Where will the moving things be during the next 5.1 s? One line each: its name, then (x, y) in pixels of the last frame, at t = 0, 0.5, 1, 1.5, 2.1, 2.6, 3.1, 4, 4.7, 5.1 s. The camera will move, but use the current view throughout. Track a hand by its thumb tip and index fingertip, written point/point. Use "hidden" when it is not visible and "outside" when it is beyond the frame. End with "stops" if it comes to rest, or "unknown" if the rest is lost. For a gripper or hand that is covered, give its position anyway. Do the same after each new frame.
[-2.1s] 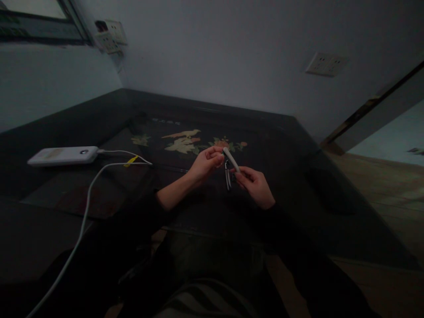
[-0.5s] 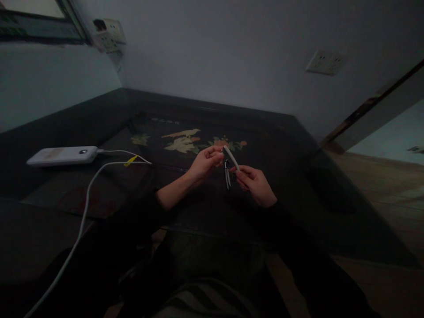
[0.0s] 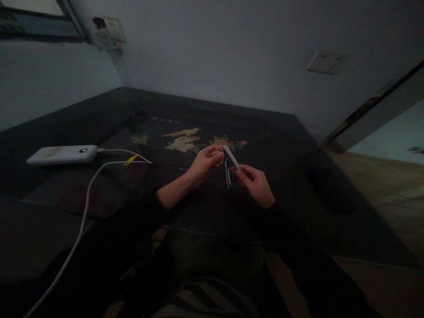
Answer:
light gray nail file stick: (233, 158) (231, 159) (232, 157) (232, 158) (239, 151) (249, 150) (246, 156) (249, 163) (249, 160) (256, 160)
small dark metal nail clipper: (222, 151) (221, 151) (222, 151) (222, 151) (223, 147) (227, 152) (233, 162) (236, 166) stops
left hand: (225, 155)/(224, 151) (224, 155)/(224, 151) (225, 155)/(224, 151) (225, 155)/(224, 151) (224, 152)/(225, 147) (229, 161)/(228, 148) (237, 168)/(235, 159) (239, 165)/(237, 170) (236, 164)/(227, 168) (235, 163)/(235, 165)
right hand: (234, 171)/(229, 171) (235, 173)/(229, 175) (234, 172)/(230, 171) (234, 173)/(229, 174) (240, 165)/(236, 165) (241, 166)/(240, 165) (238, 171)/(237, 163) (240, 170)/(238, 169) stops

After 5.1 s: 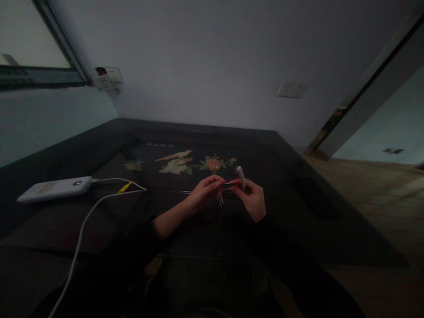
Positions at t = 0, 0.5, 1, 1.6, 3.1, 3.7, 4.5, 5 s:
light gray nail file stick: (242, 178) (237, 181) (236, 186) (238, 188) (238, 191) (239, 192) (246, 174) (222, 172)
small dark metal nail clipper: (226, 184) (226, 189) (227, 189) (228, 190) (227, 191) (227, 191) (218, 175) (213, 170)
left hand: (223, 182)/(224, 184) (221, 188)/(233, 188) (224, 189)/(233, 189) (224, 191)/(234, 193) (223, 192)/(232, 193) (224, 194)/(233, 192) (215, 178)/(222, 175) (212, 173)/(216, 168)

